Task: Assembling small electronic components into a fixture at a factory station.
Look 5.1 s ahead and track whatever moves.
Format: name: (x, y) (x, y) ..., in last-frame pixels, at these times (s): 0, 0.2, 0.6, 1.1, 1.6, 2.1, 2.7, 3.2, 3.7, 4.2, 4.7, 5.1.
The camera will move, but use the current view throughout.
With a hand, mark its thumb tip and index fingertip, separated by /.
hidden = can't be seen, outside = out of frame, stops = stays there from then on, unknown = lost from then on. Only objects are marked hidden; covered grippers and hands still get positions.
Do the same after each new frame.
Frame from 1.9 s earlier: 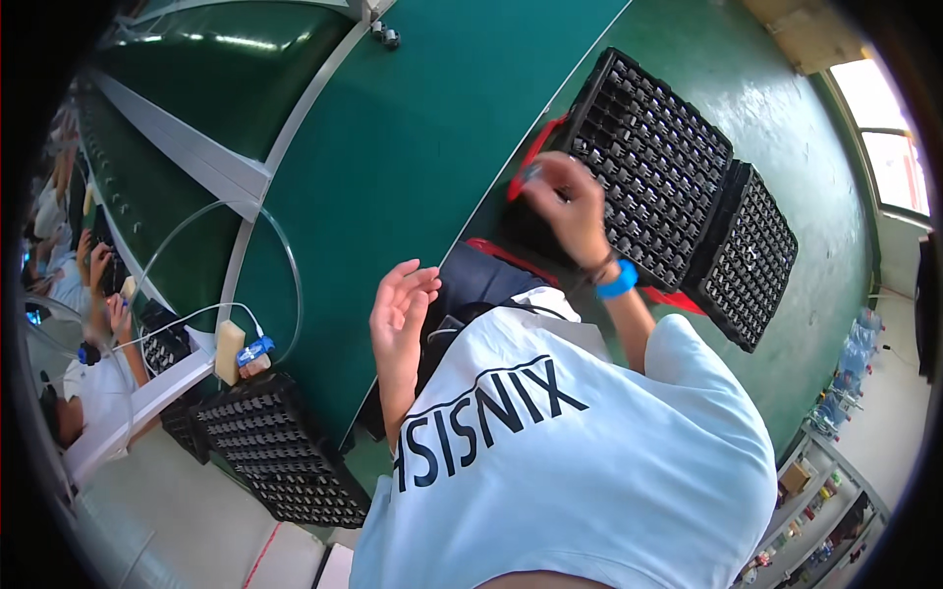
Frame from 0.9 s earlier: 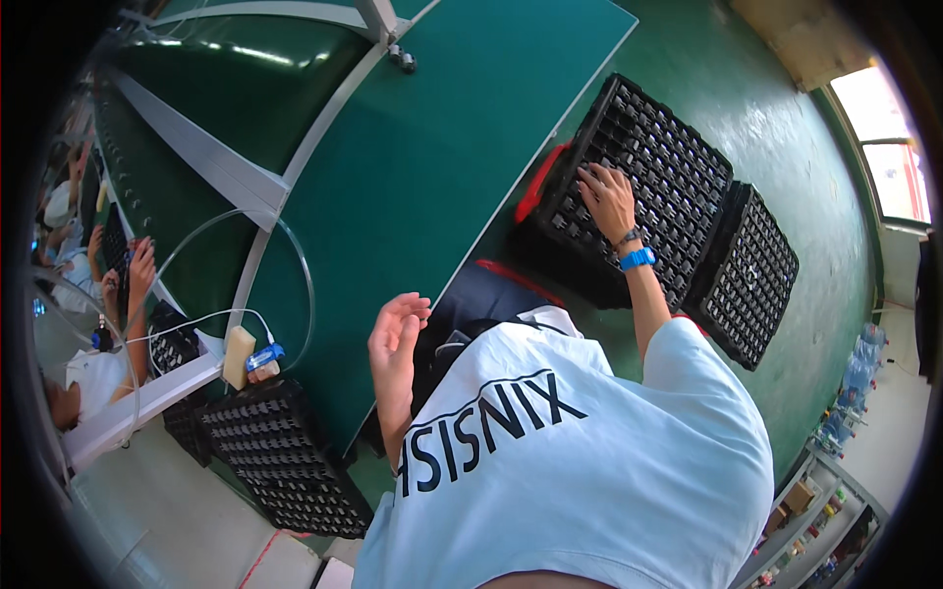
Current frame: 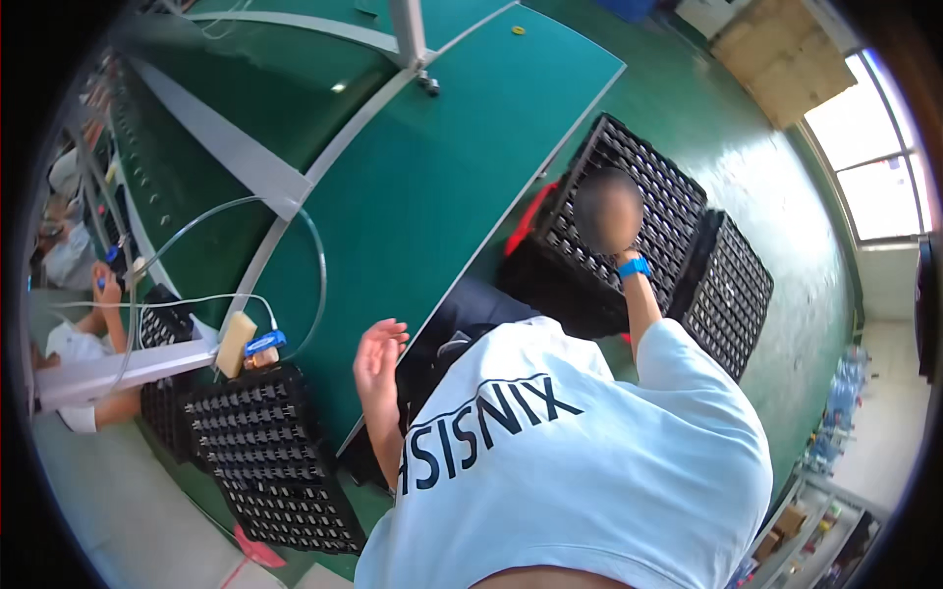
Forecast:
blue and tan handheld fixture with air hose: (264, 349) (264, 349) (264, 349) (264, 349) (264, 349) (264, 349) (264, 349) hidden hidden hidden (270, 353) (243, 413)
black tray of grey plugs: (250, 420) (250, 420) (250, 420) (250, 420) (250, 420) (250, 420) (250, 420) (255, 438) (252, 435) (250, 447) (242, 466) (242, 466)
left hand: (390, 338)/(394, 323) (371, 347)/(374, 331) (374, 351)/(377, 334) (373, 346)/(377, 330) (380, 382)/(371, 361) outside (218, 522)/(196, 510) (285, 463)/(271, 478) (276, 478)/(264, 487) (281, 481)/(268, 490) (263, 466)/(247, 471) (256, 409)/(246, 401)
right hand: (606, 197)/(602, 189) (600, 207)/(601, 201) (585, 201)/(587, 199) (589, 191)/(590, 195) (566, 185)/(568, 176) (377, 300)/(350, 281) (377, 294)/(357, 271) (243, 402)/(223, 388) (242, 391)/(229, 374) (239, 406)/(226, 395) (289, 351)/(265, 332) (284, 400)/(249, 371)

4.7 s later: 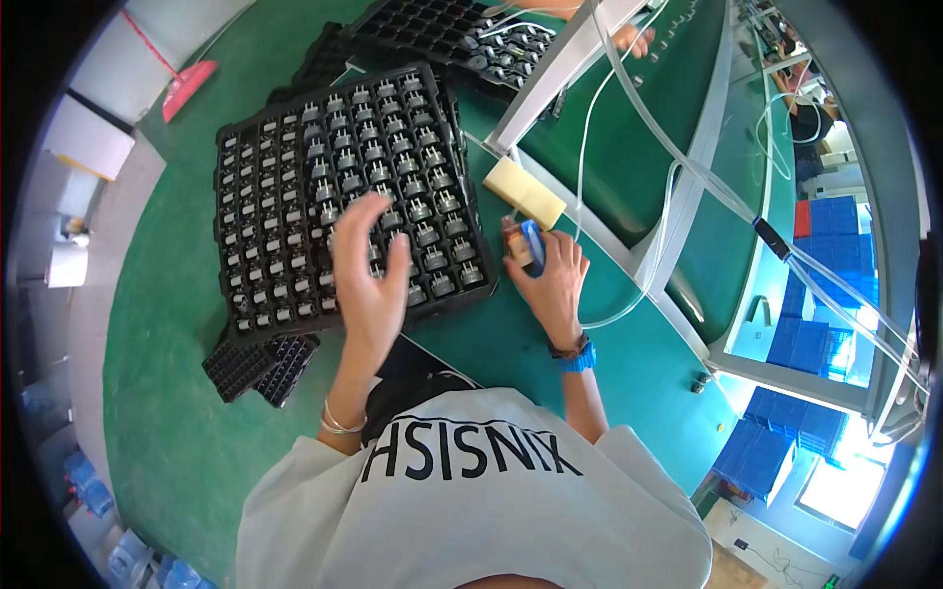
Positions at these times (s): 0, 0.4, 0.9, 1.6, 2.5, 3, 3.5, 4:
blue and tan handheld fixture with air hose: (525, 244) (520, 265) (558, 215) (549, 209) (522, 230) (527, 245) (520, 248) (544, 182)
grey two-pin plug: hidden hidden hidden hidden (584, 295) (580, 307) (541, 295) (560, 209)
left hand: (399, 236)/(388, 205) (522, 284)/(508, 242) (466, 206)/(437, 167) (456, 283)/(461, 269) (499, 287)/(506, 262) (507, 300)/(510, 278) (506, 300)/(491, 254) (416, 271)/(409, 253)
right hand: (516, 259)/(543, 236) (512, 305)/(561, 274) (580, 207)/(542, 171) (576, 198)/(538, 181) (544, 206)/(509, 196) (546, 229)/(511, 210) (532, 234)/(507, 211) (533, 190)/(550, 164)

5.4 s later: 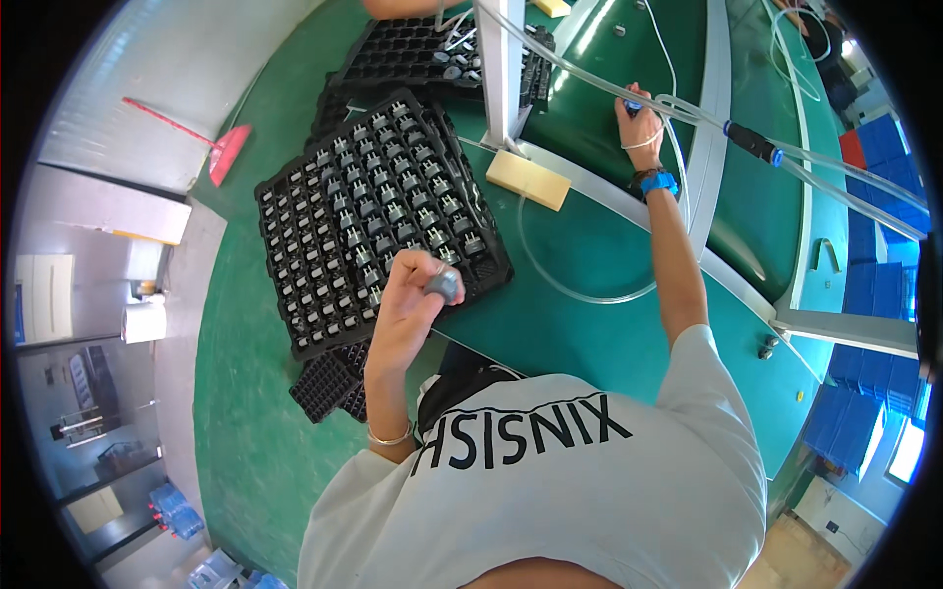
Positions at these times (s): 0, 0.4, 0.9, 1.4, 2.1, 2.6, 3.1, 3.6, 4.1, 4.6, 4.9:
blue and tan handheld fixture with air hose: (632, 103) (547, 193) (526, 235) (569, 163) (548, 165) (635, 104) (530, 216) (559, 186) (545, 163) stops
grey two-pin plug: (443, 284) (474, 269) (492, 275) (534, 179) (548, 184) (579, 149) (615, 108) (615, 108) (615, 108) hidden hidden
grey two-pin plug: hidden hidden hidden (435, 290) (434, 285) (447, 273) (494, 267) (527, 205) (548, 184) stops
left hand: (444, 300)/(433, 273) (483, 281)/(477, 254) (501, 287)/(496, 264) (429, 283)/(416, 267) (428, 296)/(423, 286) (441, 285)/(441, 262) (490, 279)/(482, 255) (436, 286)/(422, 268) (410, 310)/(402, 300) (407, 317)/(398, 307) (399, 307)/(400, 300)
right hand: (620, 98)/(631, 91) (557, 164)/(537, 162) (525, 213)/(500, 218) (556, 163)/(553, 149) (529, 177)/(541, 151) (618, 100)/(634, 92) (537, 185)/(512, 186) (546, 190)/(540, 179) (527, 179)/(542, 147) (532, 173)/(543, 153) (533, 169)/(545, 152)

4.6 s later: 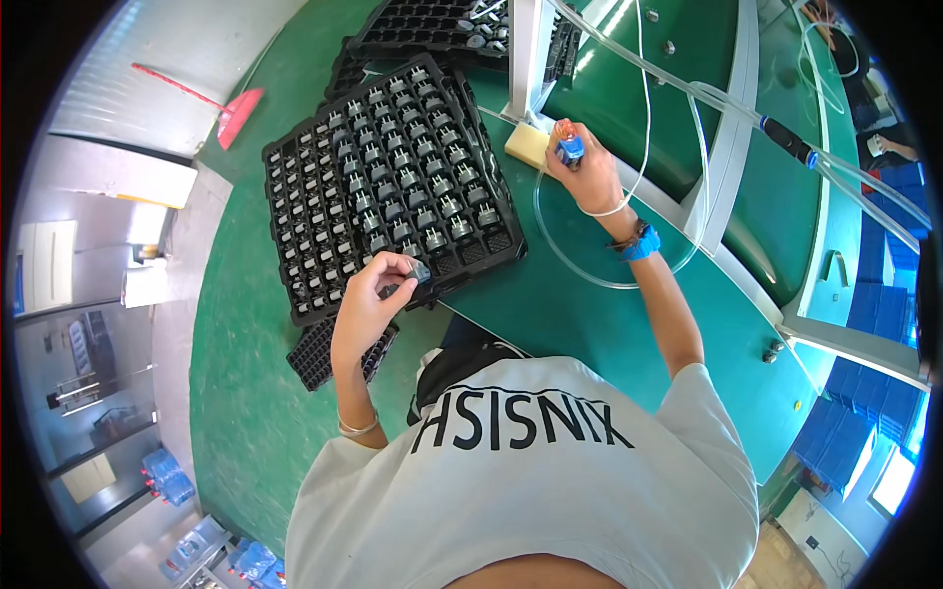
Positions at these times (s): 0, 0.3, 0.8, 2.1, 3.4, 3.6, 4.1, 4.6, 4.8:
blue and tan handheld fixture with air hose: (569, 144) (574, 140) (521, 171) (571, 146) (570, 142) (569, 142) (646, 99) (616, 125) (553, 197)
grey two-pin plug: (572, 163) (575, 159) hidden (511, 183) stops
grey two-pin plug: (418, 272) (412, 278) (443, 259) (567, 168) (570, 162) (569, 162) (611, 125) (654, 89) (654, 89)
grey two-pin plug: hidden hidden hidden (382, 288) (389, 280) (395, 285) (453, 282) (503, 240) (527, 239)
left hand: (414, 286)/(405, 275) (406, 276)/(408, 268) (456, 262)/(451, 240) (397, 290)/(389, 276) (381, 283)/(379, 275) (380, 279)/(388, 268) (445, 297)/(451, 264) (498, 262)/(490, 230) (523, 261)/(517, 230)
right hand: (553, 149)/(566, 130) (554, 145)/(568, 128) (511, 184)/(518, 158) (557, 153)/(567, 128) (542, 160)/(565, 124) (541, 159)/(565, 123) (629, 94)/(643, 87) (613, 115)/(605, 110) (559, 174)/(526, 174)

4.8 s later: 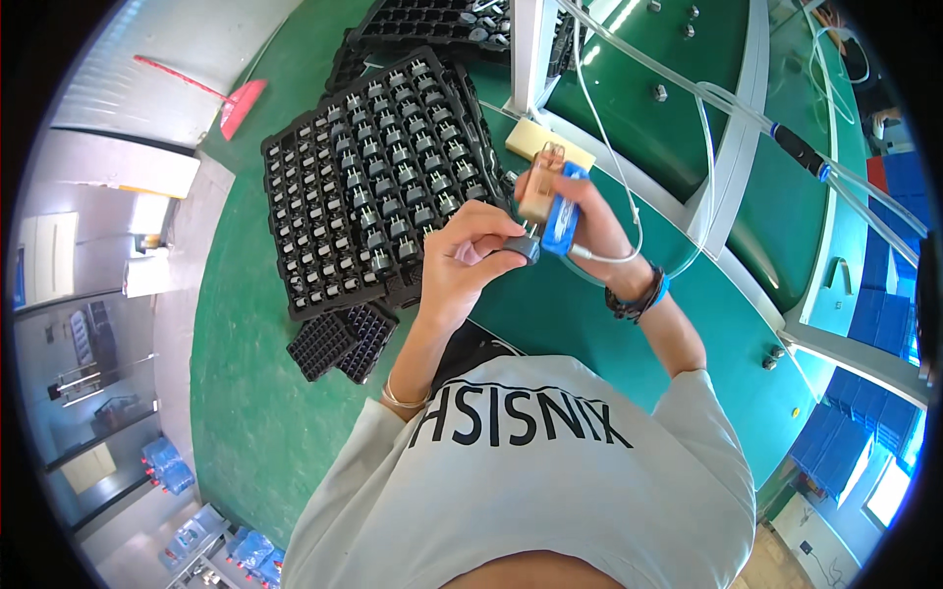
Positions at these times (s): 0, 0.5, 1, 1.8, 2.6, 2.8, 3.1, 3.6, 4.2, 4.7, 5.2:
blue and tan handheld fixture with air hose: (554, 197) (580, 185) (574, 137) (659, 93) (539, 207) (552, 202) (584, 146) (574, 136) (571, 136) (579, 135) (590, 138)
grey two-pin plug: (523, 246) (544, 201) (578, 160) hidden (653, 85) (653, 85) (653, 85) hidden hidden hidden hidden
grey two-pin plug: hidden hidden (487, 213) (457, 234) (512, 242) (516, 226) (588, 166) (577, 159) (574, 157) hidden hidden
left hand: (520, 263)/(516, 231) (502, 244)/(479, 209) (489, 221)/(483, 207) (449, 240)/(452, 217) (512, 256)/(502, 225) (499, 249)/(476, 213) (454, 243)/(447, 222) (454, 232)/(448, 218) (450, 234)/(457, 223) (594, 587)/(612, 576) outside
right hand: (561, 173)/(527, 172) (579, 168)/(564, 160) (554, 151)/(572, 121) (637, 85)/(652, 76) (537, 191)/(512, 187) (556, 184)/(538, 181) (565, 152)/(576, 128) (547, 155)/(572, 116) (551, 146)/(568, 121) (554, 143)/(567, 123) (561, 144)/(577, 137)

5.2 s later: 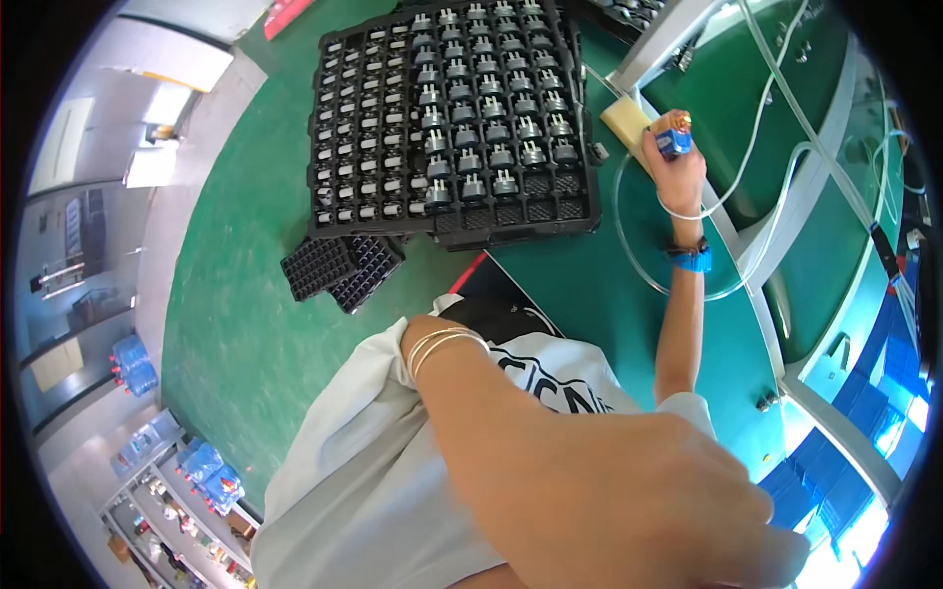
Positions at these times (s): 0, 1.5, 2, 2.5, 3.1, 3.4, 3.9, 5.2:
blue and tan handheld fixture with air hose: (675, 138) (656, 139) (662, 138) stops
grey two-pin plug: hidden (564, 298) (574, 277) (608, 296) (582, 294) (573, 294) (581, 292) (573, 290)
left hand: outside (567, 282)/(576, 296) (571, 255)/(593, 272) (599, 270)/(624, 288) (578, 292)/(598, 280) (571, 293)/(586, 279) (578, 294)/(591, 278) (569, 294)/(581, 276)
right hand: (647, 134)/(662, 133) (626, 138)/(650, 123) (629, 143)/(667, 116) (642, 134)/(658, 116) stops

